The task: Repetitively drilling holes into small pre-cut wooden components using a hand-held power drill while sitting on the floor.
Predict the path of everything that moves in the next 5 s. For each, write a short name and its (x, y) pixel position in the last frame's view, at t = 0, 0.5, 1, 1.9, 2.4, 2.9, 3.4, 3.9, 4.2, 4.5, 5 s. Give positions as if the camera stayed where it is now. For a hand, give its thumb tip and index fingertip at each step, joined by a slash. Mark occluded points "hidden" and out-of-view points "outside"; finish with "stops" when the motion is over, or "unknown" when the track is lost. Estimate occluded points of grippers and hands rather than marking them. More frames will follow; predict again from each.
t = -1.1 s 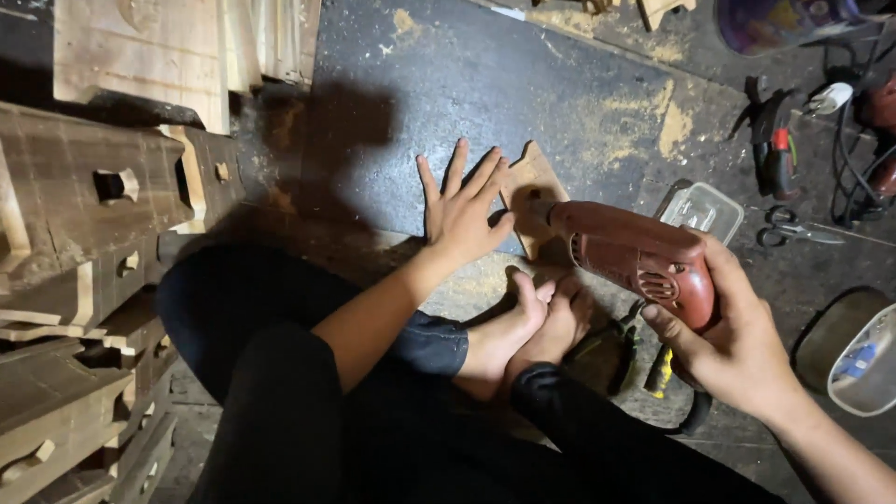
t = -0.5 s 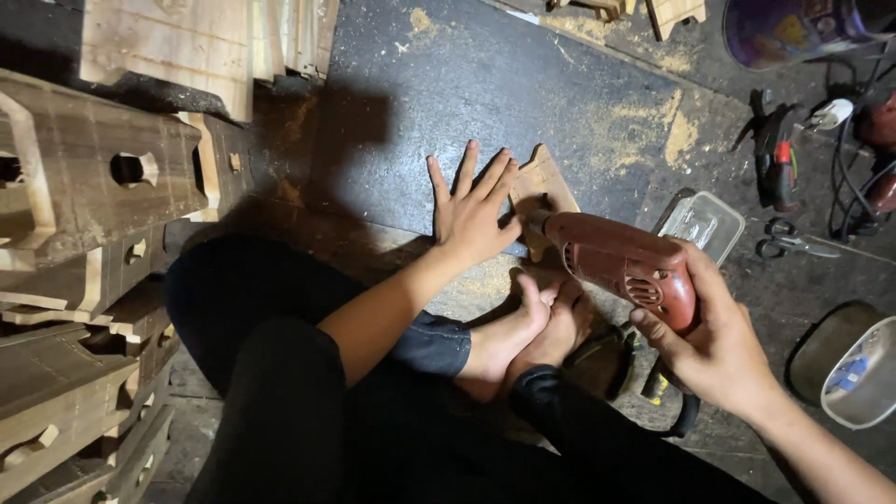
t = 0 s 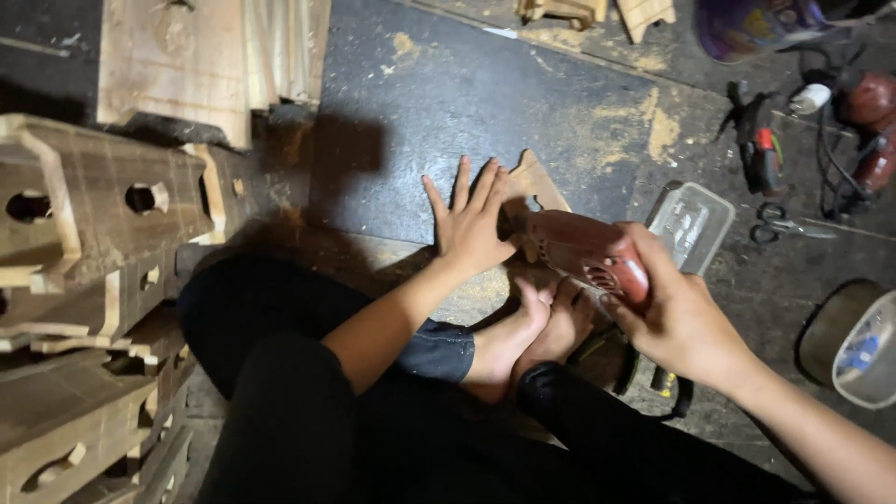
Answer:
red power drill: (588, 258) (683, 251) (702, 255) (643, 266) (629, 262) (620, 251) (658, 231) (630, 228) (625, 227) (620, 229) (604, 219)
small wooden panel with cutout: (535, 203) (537, 212) (530, 183) (538, 179) (536, 179) (548, 177) (554, 197) stops
left hand: (521, 246)/(498, 170) (498, 231)/(528, 183) (520, 226)/(499, 178) (523, 220)/(507, 168) (522, 226)/(504, 172) (536, 235)/(515, 164) (514, 197)/(511, 171) (515, 195)/(509, 172) (516, 201)/(508, 175) (518, 201)/(508, 175) (522, 226)/(506, 175)
right hand: (622, 312)/(617, 222) (700, 317)/(739, 229) (717, 312)/(758, 233) (661, 316)/(685, 243) (650, 316)/(674, 232) (652, 311)/(674, 229) (674, 284)/(699, 208) (650, 279)/(670, 202) (645, 278)/(668, 202) (636, 278)/(655, 197) (625, 277)/(636, 189)

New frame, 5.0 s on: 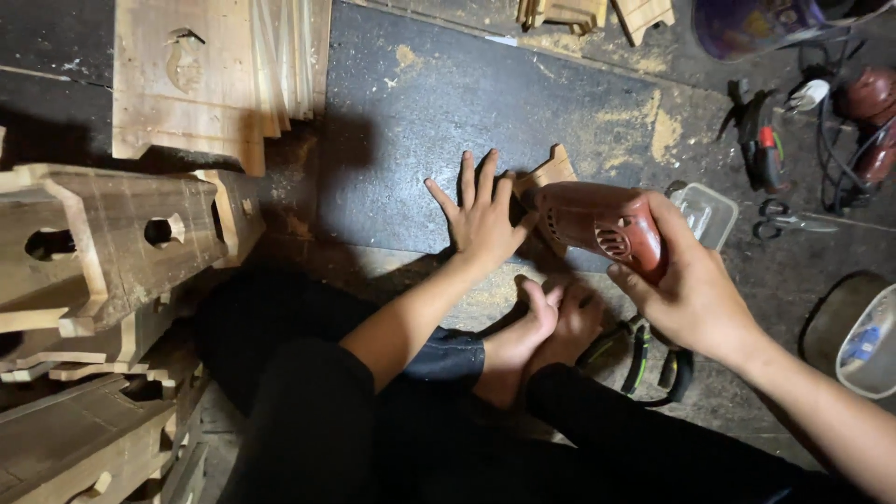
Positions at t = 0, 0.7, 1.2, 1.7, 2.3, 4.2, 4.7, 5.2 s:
red power drill: (602, 227) (635, 253) (630, 259) (612, 245) (768, 238) hidden hidden hidden
small wooden panel with cutout: (549, 197) (546, 202) (548, 204) (546, 193) (533, 205) outside outside outside
left hand: (523, 233)/(504, 183) (524, 225)/(512, 179) (526, 226)/(515, 180) (535, 238)/(511, 165) (504, 239)/(551, 210) outside (322, 198)/(312, 172) (234, 92)/(245, 79)
right hand: (625, 282)/(633, 196) (658, 305)/(675, 228) (654, 310)/(674, 230) (636, 299)/(640, 225) (772, 294)/(856, 214) unknown

